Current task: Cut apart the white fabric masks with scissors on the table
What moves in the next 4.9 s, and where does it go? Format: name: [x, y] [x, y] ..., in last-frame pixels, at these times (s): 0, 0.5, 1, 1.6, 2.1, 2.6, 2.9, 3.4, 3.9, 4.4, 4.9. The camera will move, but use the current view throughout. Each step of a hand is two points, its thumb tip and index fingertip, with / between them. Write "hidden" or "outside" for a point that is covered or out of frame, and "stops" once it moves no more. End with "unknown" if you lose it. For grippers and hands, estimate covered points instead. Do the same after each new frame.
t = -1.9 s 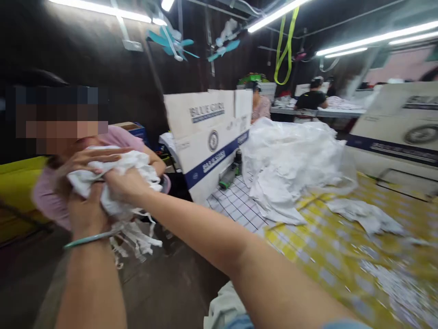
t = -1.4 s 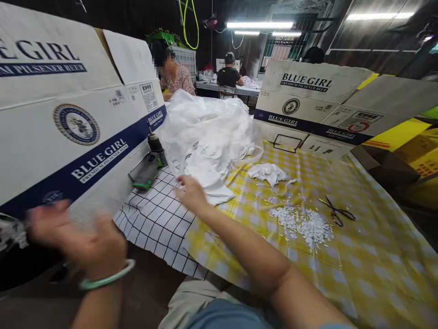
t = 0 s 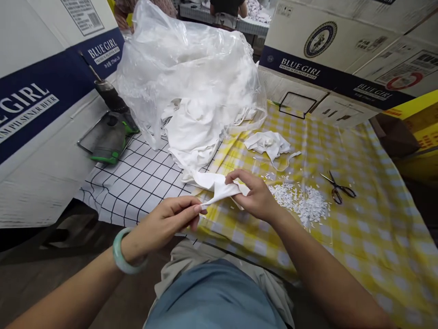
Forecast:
metal scissors: [337, 187] [337, 187] [338, 186] [328, 187] [275, 195] [266, 212] [268, 218] [268, 218] [275, 219] [303, 213] [228, 193]
white fabric mask: [216, 186] [222, 205] [231, 186] [233, 186] [228, 187] [225, 189] [228, 189] [230, 187] [235, 188] [229, 192] [222, 195]
left hand: [203, 206]/[200, 222] [223, 163]/[229, 172] [240, 170]/[233, 173] [264, 185]/[268, 195] [254, 184]/[260, 194] [261, 193]/[263, 205] [263, 197]/[263, 209] [265, 199]/[265, 211] [278, 201]/[280, 212] [275, 211]/[273, 212] [197, 200]/[197, 202]
right hand: [231, 189]/[227, 188] [225, 188]/[223, 190] [335, 183]/[340, 180] [329, 194]/[318, 190] [260, 196]/[268, 193] [257, 220]/[271, 219] [259, 224]/[277, 228] [259, 223]/[277, 227] [267, 221]/[286, 233] [281, 216]/[288, 214] [229, 196]/[231, 193]

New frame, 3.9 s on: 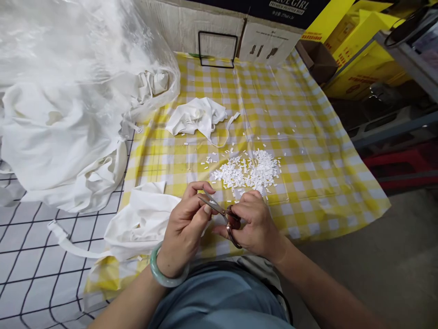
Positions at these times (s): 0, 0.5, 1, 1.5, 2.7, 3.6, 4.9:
metal scissors: [226, 215] [251, 194] [143, 223] [140, 220] [144, 221] [201, 216] [256, 197]
white fabric mask: [142, 219] [163, 211] [166, 212] [152, 205] [153, 208] [190, 236] [204, 228]
left hand: [212, 204]/[218, 219] [213, 218]/[212, 218] [107, 253]/[110, 255] [82, 264]/[98, 267] [115, 257]/[140, 259] [176, 209]/[185, 222] [194, 208]/[190, 214]
right hand: [213, 227]/[238, 228] [228, 212]/[237, 202] [151, 224]/[151, 220] [132, 239]/[135, 226] [122, 245]/[140, 223] [184, 238]/[211, 225] [231, 218]/[245, 205]

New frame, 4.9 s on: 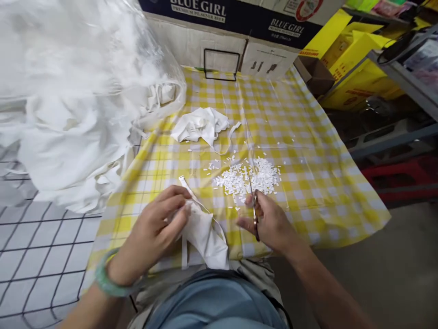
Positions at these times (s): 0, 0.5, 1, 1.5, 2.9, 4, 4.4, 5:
metal scissors: [255, 203] [201, 86] [180, 134] [190, 192] [175, 198] [218, 211] [230, 209] [255, 192]
white fabric mask: [204, 233] [181, 98] [199, 114] stops
white fabric mask: hidden hidden [59, 145] [144, 211] [151, 250] [161, 211] [170, 210] [182, 218]
left hand: [195, 212]/[191, 217] [155, 100]/[159, 89] [70, 162]/[61, 167] [115, 187]/[129, 174] [142, 203]/[158, 220] [203, 203]/[213, 211] [218, 199]/[224, 211] [138, 198]/[142, 196]
right hand: [230, 223]/[244, 211] [187, 98]/[194, 91] [165, 149]/[184, 142] [176, 204]/[187, 194] [145, 223]/[166, 206] [206, 223]/[231, 224] [221, 215]/[241, 223] [236, 199]/[247, 192]

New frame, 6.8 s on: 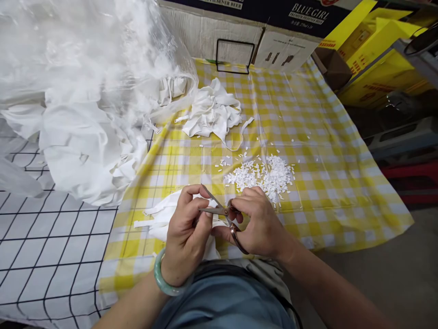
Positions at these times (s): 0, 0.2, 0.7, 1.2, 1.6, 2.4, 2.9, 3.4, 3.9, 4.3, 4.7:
metal scissors: [226, 213] [226, 213] [233, 212] [271, 202] [211, 180] [171, 183] [198, 182] [168, 168] [206, 183] [223, 199] [215, 214]
white fabric mask: [168, 217] [167, 216] [173, 216] [192, 219] [194, 190] [209, 106] stops
white fabric mask: hidden hidden hidden hidden hidden [101, 184] [139, 189] [130, 160] [115, 186] [140, 201] [112, 207]
left hand: [209, 208]/[219, 211] [211, 208]/[220, 213] [220, 205]/[226, 216] [224, 212]/[222, 211] [174, 186]/[185, 183] [170, 217]/[175, 219] [142, 174]/[126, 173] [97, 107]/[121, 108] [157, 239]/[166, 238] [182, 233]/[192, 234] [186, 227]/[200, 236]
right hand: [214, 228]/[239, 224] [214, 227]/[239, 224] [220, 223]/[246, 226] [243, 219]/[258, 207] [207, 193]/[205, 184] [146, 199]/[167, 184] [180, 192]/[195, 183] [132, 178]/[159, 159] [185, 182]/[199, 175] [203, 208]/[209, 200] [187, 228]/[201, 223]

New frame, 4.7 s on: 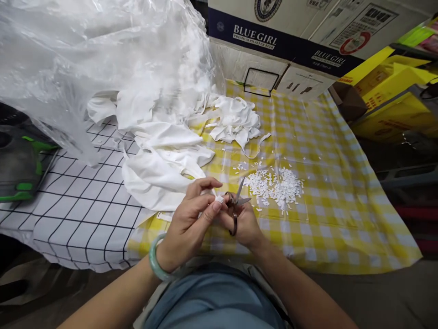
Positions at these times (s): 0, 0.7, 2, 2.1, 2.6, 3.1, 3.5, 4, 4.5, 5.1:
metal scissors: [236, 202] [242, 211] [287, 206] [286, 204] [256, 204] [222, 182] [234, 188] [244, 203] [242, 207] [245, 209]
white fabric mask: [168, 178] [177, 181] [193, 180] [185, 180] [192, 183] [176, 173] [177, 176] [184, 181] stops
left hand: [219, 202]/[227, 213] [229, 198]/[235, 212] [272, 201]/[281, 210] [268, 201]/[277, 213] [181, 151]/[182, 156] [188, 202]/[199, 207] [207, 203]/[213, 214] [226, 192]/[230, 205] [231, 197]/[231, 212] [236, 199]/[244, 208]
right hand: [214, 207]/[223, 208] [228, 221]/[250, 220] [265, 213]/[261, 203] [263, 210]/[260, 204] [237, 203]/[245, 195] [206, 185]/[206, 181] [214, 196]/[216, 191] [226, 216]/[243, 210] [226, 217]/[249, 217] [233, 215]/[253, 219]

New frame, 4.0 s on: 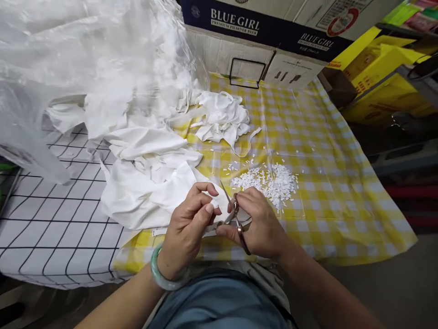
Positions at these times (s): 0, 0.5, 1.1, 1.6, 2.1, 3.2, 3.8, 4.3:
metal scissors: [234, 211] [232, 214] [236, 215] [290, 204] [328, 90] [233, 159] [204, 214] [215, 213]
white fabric mask: [164, 194] [164, 195] [166, 195] [200, 195] [182, 144] [210, 114] stops
white fabric mask: hidden hidden hidden hidden [114, 244] [134, 165] [171, 185] [179, 191]
left hand: [212, 203]/[217, 217] [218, 207]/[219, 224] [224, 209]/[233, 219] [219, 208]/[217, 226] unknown
right hand: [214, 230]/[233, 218] [215, 228]/[241, 225] [223, 225]/[246, 226] [265, 210]/[280, 202] [261, 131]/[271, 121] [216, 165]/[226, 157] [212, 217]/[204, 218] [193, 223]/[201, 209]

